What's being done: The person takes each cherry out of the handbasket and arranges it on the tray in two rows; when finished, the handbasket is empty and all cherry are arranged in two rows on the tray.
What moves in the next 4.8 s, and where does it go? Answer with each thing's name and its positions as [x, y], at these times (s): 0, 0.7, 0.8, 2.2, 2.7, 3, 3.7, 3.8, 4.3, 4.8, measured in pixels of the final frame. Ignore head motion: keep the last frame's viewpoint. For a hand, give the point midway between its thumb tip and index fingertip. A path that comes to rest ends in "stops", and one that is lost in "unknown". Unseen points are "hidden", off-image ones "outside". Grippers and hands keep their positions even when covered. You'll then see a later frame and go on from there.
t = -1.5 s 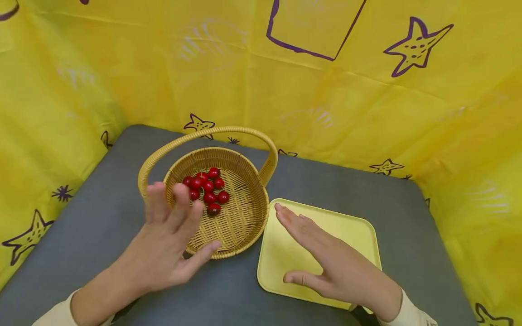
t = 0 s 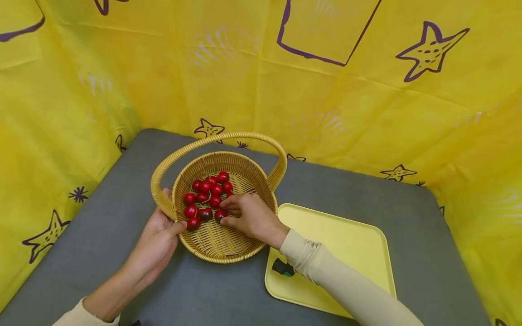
dark red cherry: [220, 215] [224, 215] [226, 214] [255, 216] [290, 218] [287, 220] stops
right hand: [216, 216] [220, 216] [221, 215] [252, 221] [288, 223] [285, 224] [286, 216] [281, 212] [210, 217] [200, 213]

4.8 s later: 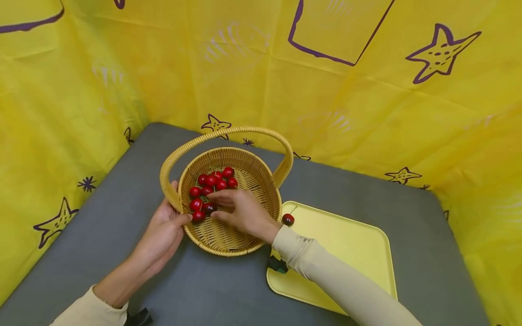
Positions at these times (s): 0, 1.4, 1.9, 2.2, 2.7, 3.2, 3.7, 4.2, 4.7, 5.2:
dark red cherry: [209, 208] [303, 210] [308, 219] [307, 220] [304, 221] stops
right hand: [205, 208] [301, 214] [307, 223] [306, 224] [302, 225] [304, 224] [276, 207] [229, 219] [221, 223] [220, 223]

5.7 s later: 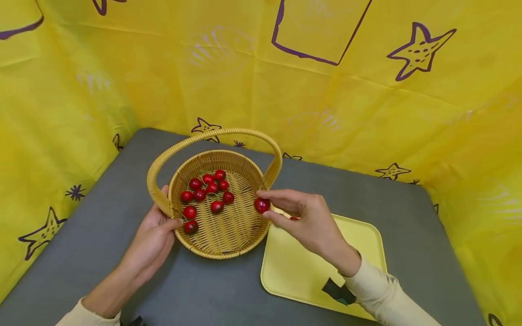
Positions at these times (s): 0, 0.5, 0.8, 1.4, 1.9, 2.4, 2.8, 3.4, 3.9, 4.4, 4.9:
red cherry: [262, 205] [308, 218] [309, 223] stops
red cherry: [217, 206] [217, 206] [217, 206] [217, 206] [217, 206] [217, 206] [217, 206] [216, 208] [217, 209] [216, 201] [291, 201]
right hand: [258, 208] [306, 221] [307, 226] [306, 228] [293, 212] [230, 202] [214, 206] [212, 206] [210, 210] [211, 202] [289, 204]

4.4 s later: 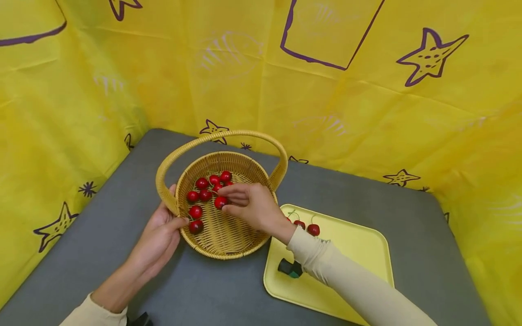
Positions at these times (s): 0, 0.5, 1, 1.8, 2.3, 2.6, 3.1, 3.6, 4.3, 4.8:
red cherry: [221, 202] [295, 204] [327, 222] [328, 230] stops
right hand: [216, 202] [293, 207] [327, 225] [326, 233] [328, 234] [329, 227] [270, 209] [201, 218] [191, 227] [190, 232]

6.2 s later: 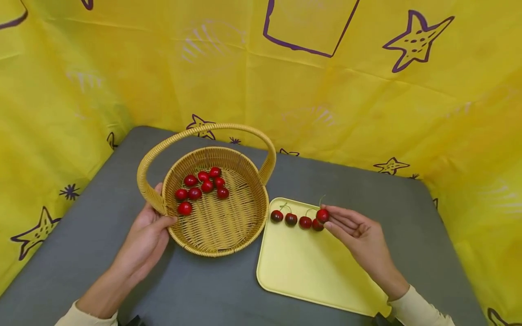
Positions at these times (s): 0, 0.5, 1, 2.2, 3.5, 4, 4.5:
red cherry: [323, 215] [335, 223] [334, 227] stops
right hand: [325, 219] [337, 226] [334, 228] [339, 228] [196, 196] [179, 206] [178, 212]

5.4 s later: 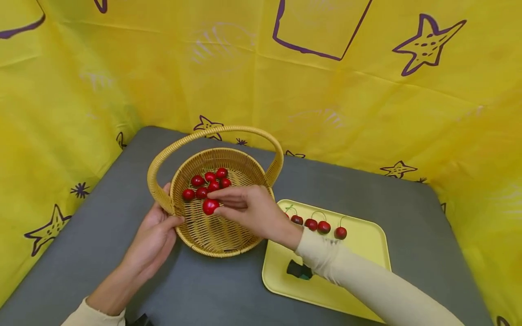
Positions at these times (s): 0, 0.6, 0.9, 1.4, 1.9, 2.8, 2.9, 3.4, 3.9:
bright red cherry: [210, 206] [328, 207] [353, 215] [361, 221] [356, 228] [351, 230] stops
right hand: [209, 207] [331, 209] [357, 219] [365, 225] [358, 230] [352, 233] [352, 233] [354, 233] [351, 216]

